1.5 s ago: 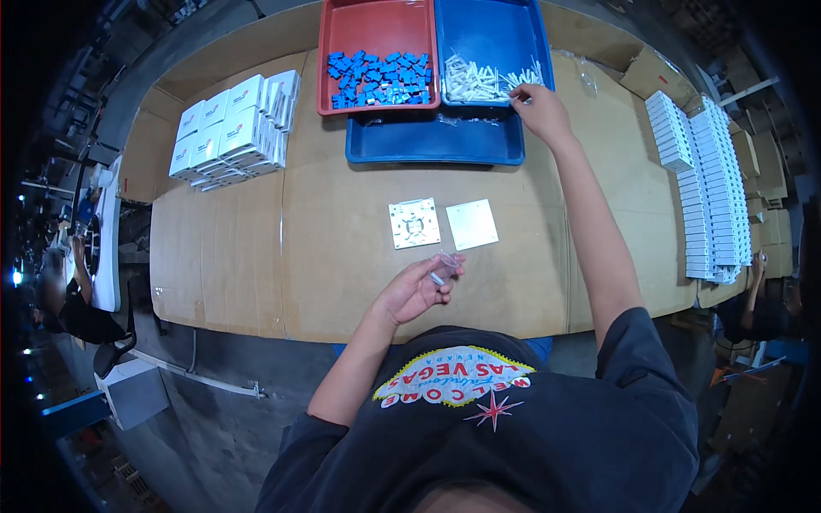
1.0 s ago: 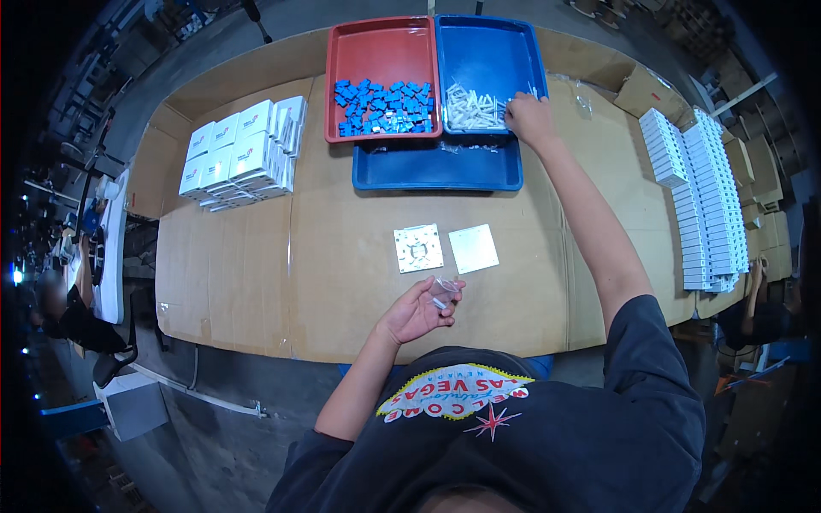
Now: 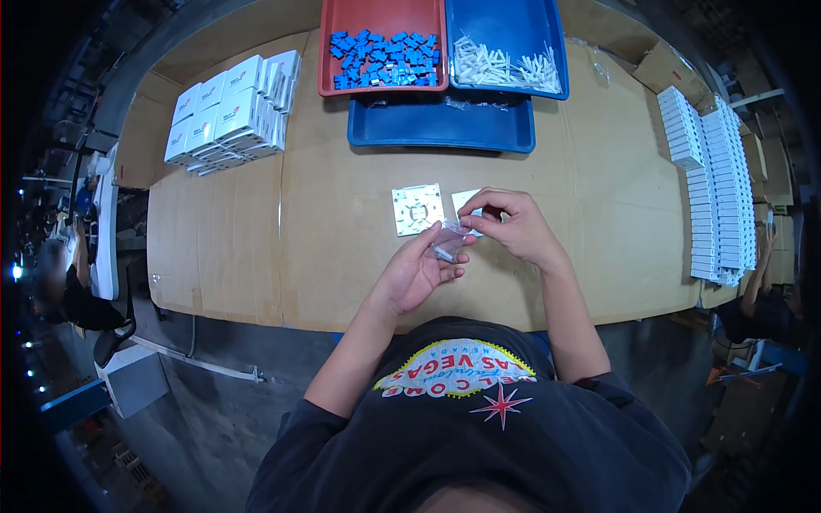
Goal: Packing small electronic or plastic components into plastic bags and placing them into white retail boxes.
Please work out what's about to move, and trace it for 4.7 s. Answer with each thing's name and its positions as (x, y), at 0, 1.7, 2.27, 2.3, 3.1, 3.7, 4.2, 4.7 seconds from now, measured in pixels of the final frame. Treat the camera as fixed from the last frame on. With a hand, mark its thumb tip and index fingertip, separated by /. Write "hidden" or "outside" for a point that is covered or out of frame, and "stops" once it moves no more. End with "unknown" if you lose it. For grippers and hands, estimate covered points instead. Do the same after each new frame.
small clear plastic bag: (449, 241) (451, 252) (448, 250) (447, 252) (440, 252) (437, 250) (434, 250) (442, 241)
white plastic wall plug: hidden hidden hidden hidden hidden hidden (537, 51) (458, 212)
left hand: (431, 223)/(462, 225) (437, 230)/(461, 234) (434, 234)/(462, 236) (434, 236)/(462, 238) (425, 237)/(454, 242) (422, 234)/(452, 238) (419, 233)/(450, 236) (425, 218)/(455, 223)
right hand: (469, 220)/(465, 213) (447, 229)/(445, 240) (519, 99)/(515, 96) (526, 91)/(522, 87) (534, 74)/(532, 68) (548, 62)/(544, 44) (538, 59)/(537, 47) (465, 210)/(465, 203)

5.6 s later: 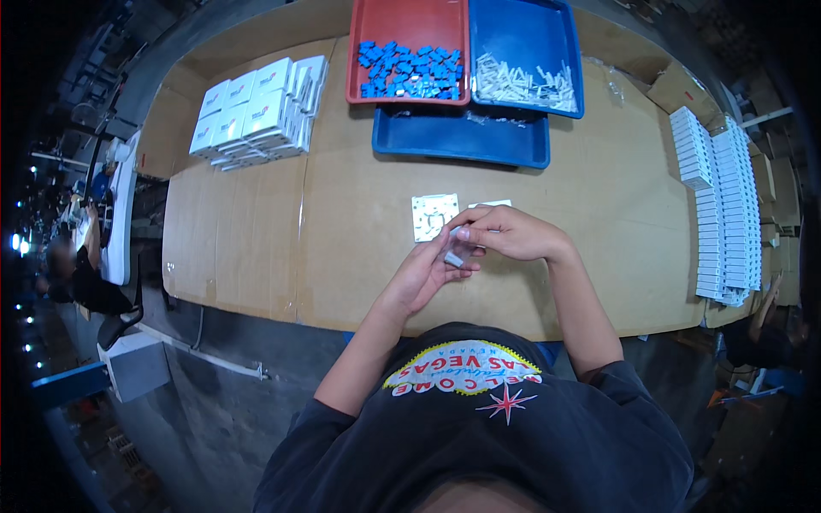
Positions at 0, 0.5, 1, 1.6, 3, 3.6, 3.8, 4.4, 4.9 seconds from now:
small clear plastic bag: (458, 251) (449, 256) (452, 256) (453, 226) (463, 238) (463, 231) (456, 234) (461, 233) (463, 236)
thin white plastic stick: hidden hidden (515, 87) (500, 189) hidden hidden hidden hidden hidden
left hand: (446, 233)/(468, 237) (440, 238)/(466, 243) (442, 245)/(464, 242) (430, 212)/(463, 211) (453, 231)/(473, 236) (453, 229)/(453, 217) (444, 228)/(445, 220) stops
right hand: (460, 234)/(451, 241) (513, 132)/(509, 127) (511, 88)/(511, 86) (522, 183)/(522, 176) (475, 235)/(473, 230) (472, 224)/(472, 197) (470, 225)/(466, 207) (475, 220)/(472, 215) (476, 221)/(472, 219)

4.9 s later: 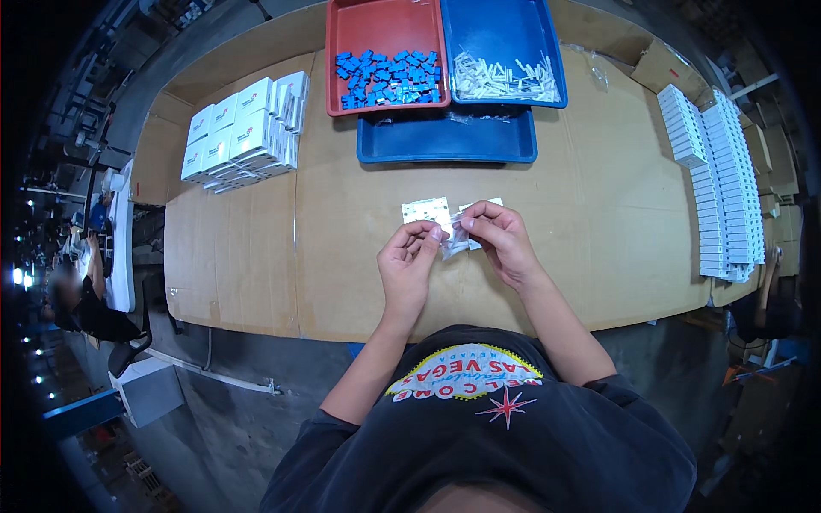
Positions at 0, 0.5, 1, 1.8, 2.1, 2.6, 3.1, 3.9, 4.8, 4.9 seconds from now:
left hand: (435, 233)/(436, 226) (437, 234)/(436, 229) (440, 236)/(439, 229) (441, 239)/(442, 239) (416, 227)/(433, 228) (436, 233)/(440, 226) (434, 235)/(434, 226) (439, 239)/(438, 232) stops
right hand: (467, 222)/(462, 220) (458, 226)/(454, 221) (454, 231)/(449, 225) (462, 233)/(458, 235) (467, 226)/(459, 226) (481, 235)/(467, 225) (449, 250)/(443, 217) (448, 246)/(441, 219) (453, 240)/(448, 228) (452, 241)/(447, 230)

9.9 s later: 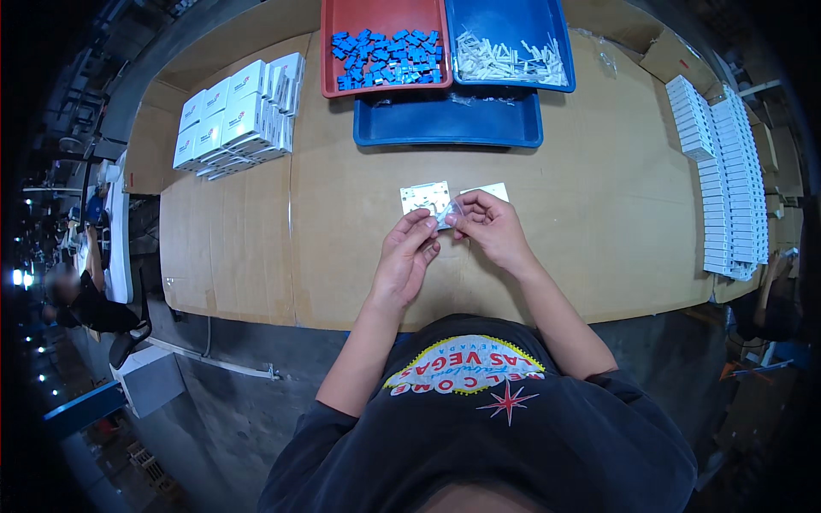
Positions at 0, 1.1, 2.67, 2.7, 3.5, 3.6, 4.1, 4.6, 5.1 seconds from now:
small clear plastic bag: (445, 215) (435, 223) (430, 211) (429, 211) (427, 216) (426, 216) (434, 216) stops
left hand: (427, 223)/(428, 211) (422, 221)/(416, 199) (419, 220)/(420, 209) (418, 220)/(419, 210) (426, 237)/(419, 221) (426, 239)/(420, 222) (429, 242)/(424, 223) (433, 240)/(416, 200) (432, 240)/(413, 201)
right hand: (451, 217)/(453, 207) (449, 218)/(454, 197) (446, 210)/(444, 205) (446, 210)/(444, 206) (450, 217)/(453, 214) (451, 220)/(452, 217) (454, 205)/(453, 203) (409, 39)/(417, 35) (407, 34)/(410, 25)

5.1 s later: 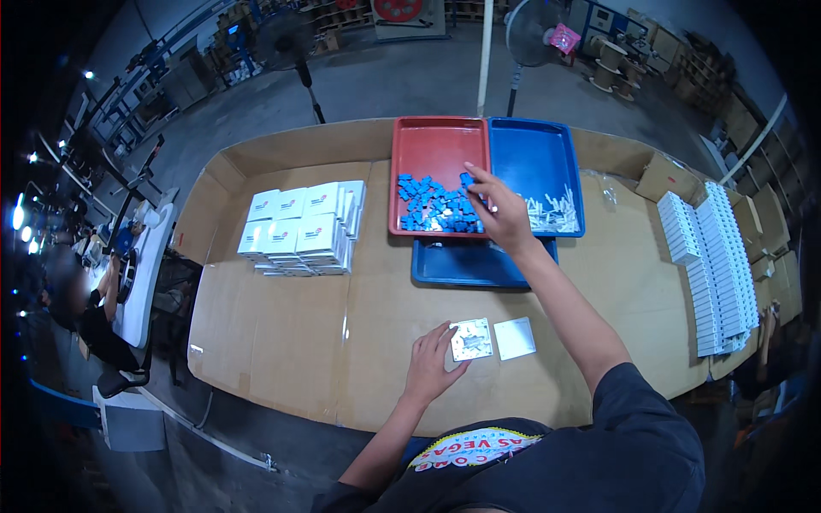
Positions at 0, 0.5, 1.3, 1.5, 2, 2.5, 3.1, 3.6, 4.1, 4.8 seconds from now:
small clear plastic bag: (472, 342) (472, 342) hidden hidden hidden (467, 342) (464, 344) (445, 348) (460, 354) (475, 358)
white square box base: (471, 339) (471, 339) (471, 339) (471, 339) (471, 339) (466, 337) (465, 342) (448, 348) (463, 355) (480, 362)
white square lid with logo: (514, 339) (514, 339) (514, 339) (514, 339) (514, 339) (505, 336) (522, 330) (519, 330) (529, 320) (484, 334)
blue plastic connector: (467, 180) (521, 207) (463, 328) (455, 328) (455, 329) (469, 320) (473, 325) (465, 351) (480, 368) (496, 373)
right hand: (469, 195)/(473, 189) (523, 223)/(528, 194) (467, 335)/(467, 319) (460, 335)/(457, 321) (460, 337)/(457, 325) (494, 343)/(489, 316) (534, 328)/(533, 325) (512, 341)/(529, 315) (558, 308)/(524, 290) (492, 333)/(473, 327)

